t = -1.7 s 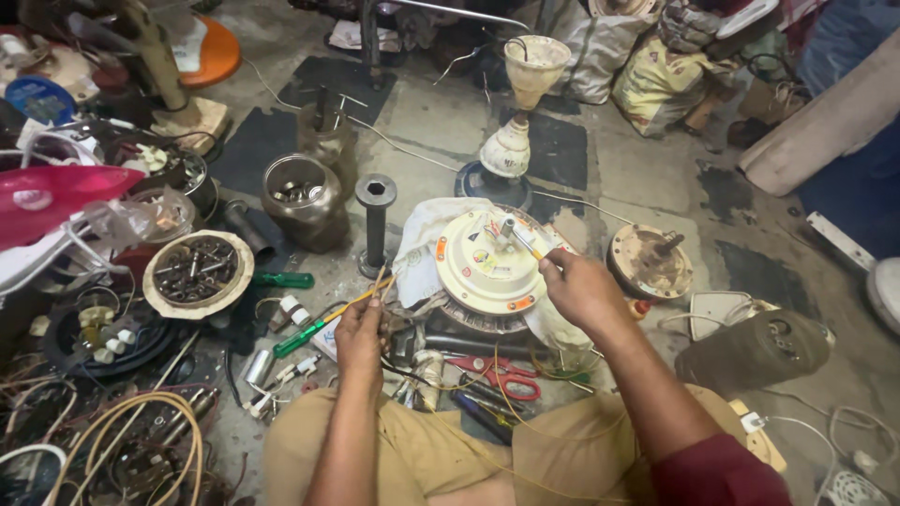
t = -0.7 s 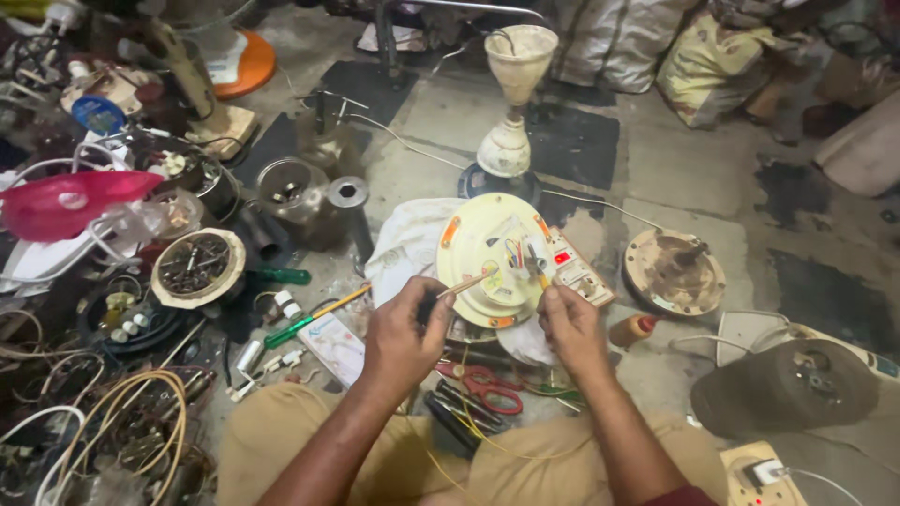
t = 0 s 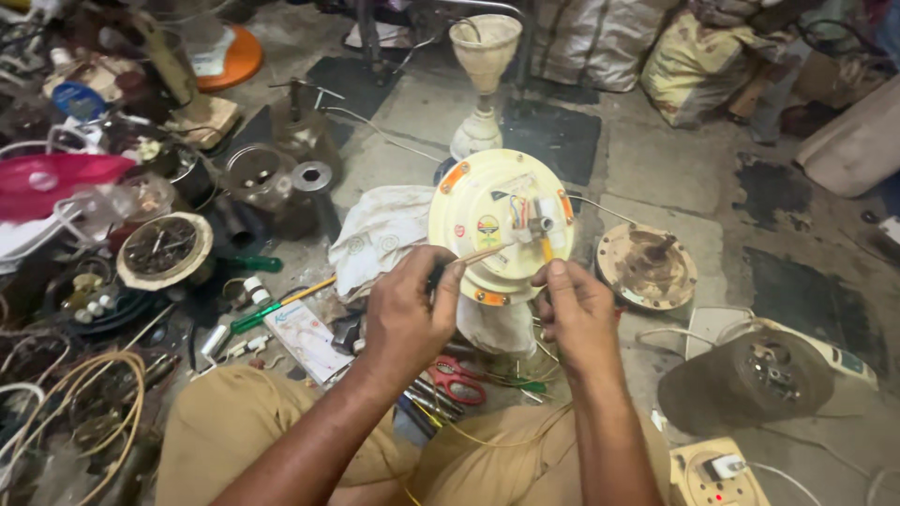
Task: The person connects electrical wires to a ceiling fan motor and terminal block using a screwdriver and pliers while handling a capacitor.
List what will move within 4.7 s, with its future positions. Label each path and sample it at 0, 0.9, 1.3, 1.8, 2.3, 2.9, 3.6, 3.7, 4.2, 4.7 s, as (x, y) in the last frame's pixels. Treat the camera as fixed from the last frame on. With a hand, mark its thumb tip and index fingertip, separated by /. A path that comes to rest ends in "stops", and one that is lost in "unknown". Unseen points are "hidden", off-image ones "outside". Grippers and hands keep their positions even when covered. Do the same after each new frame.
cream ceiling fan motor: (501, 226) (500, 242) (499, 240) (509, 240) (508, 243) (504, 244) (504, 246) (504, 247) (509, 252) (514, 236)
green-handled screwdriver with yellow shaft: (548, 257) (549, 272) (549, 269) (555, 270) (551, 272) (546, 273) stops
left hand: (459, 267)/(450, 264) (456, 278)/(443, 278) (462, 280)/(450, 279) (471, 277)/(461, 275) (467, 277)/(456, 278) (470, 279)/(466, 275) (472, 280)/(467, 279) (472, 281)/(466, 280) (474, 280)/(468, 271) (472, 283)/(470, 271)
right hand: (556, 265)/(537, 285) (557, 279)/(540, 297) (555, 275)/(539, 294) (560, 276)/(544, 296) (558, 279)/(542, 299) (554, 279)/(538, 299) (556, 280)/(539, 300) (555, 281)/(539, 300) (552, 283)/(536, 305) (548, 287)/(532, 304)

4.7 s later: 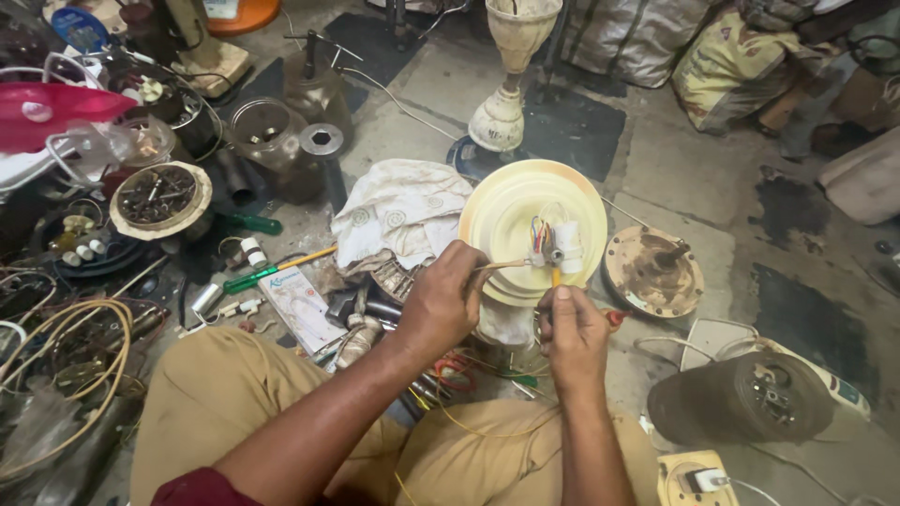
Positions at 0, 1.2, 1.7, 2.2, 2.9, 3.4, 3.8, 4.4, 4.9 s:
cream ceiling fan motor: (533, 233) (539, 234) (534, 234) (519, 259) (507, 294) (500, 297) (499, 296) (493, 298) (488, 298)
green-handled screwdriver with yellow shaft: (557, 281) (563, 284) (560, 285) (559, 294) (547, 306) (544, 309) (544, 307) (538, 308) (533, 308)
test probes with yellow wire: (498, 266) (509, 265) (504, 268) (499, 277) (469, 290) (470, 291) (468, 292) (463, 294) (459, 294)
left hand: (484, 277)/(483, 265) (495, 274)/(492, 264) (489, 278)/(489, 265) (480, 285)/(478, 274) (453, 297)/(452, 288) (451, 302)/(448, 291) (450, 301)/(447, 291) (445, 305)/(440, 295) (442, 305)/(437, 295)
right hand: (561, 290)/(542, 305) (568, 293)/(546, 308) (567, 292)/(545, 308) (566, 303)/(547, 323) (551, 320)/(535, 340) (547, 320)/(532, 343) (547, 320)/(531, 344) (544, 322)/(528, 346) (537, 321)/(522, 344)

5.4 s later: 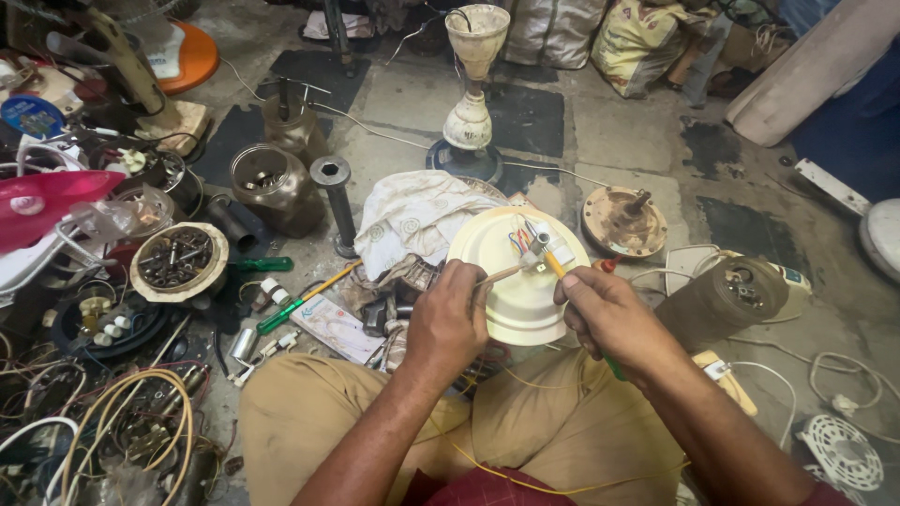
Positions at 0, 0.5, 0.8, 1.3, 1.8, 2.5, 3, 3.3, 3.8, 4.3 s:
left hand: (485, 288)/(479, 280) (484, 288)/(479, 281) (486, 289)/(479, 282) (482, 294)/(476, 283) (472, 297)/(473, 288) stops

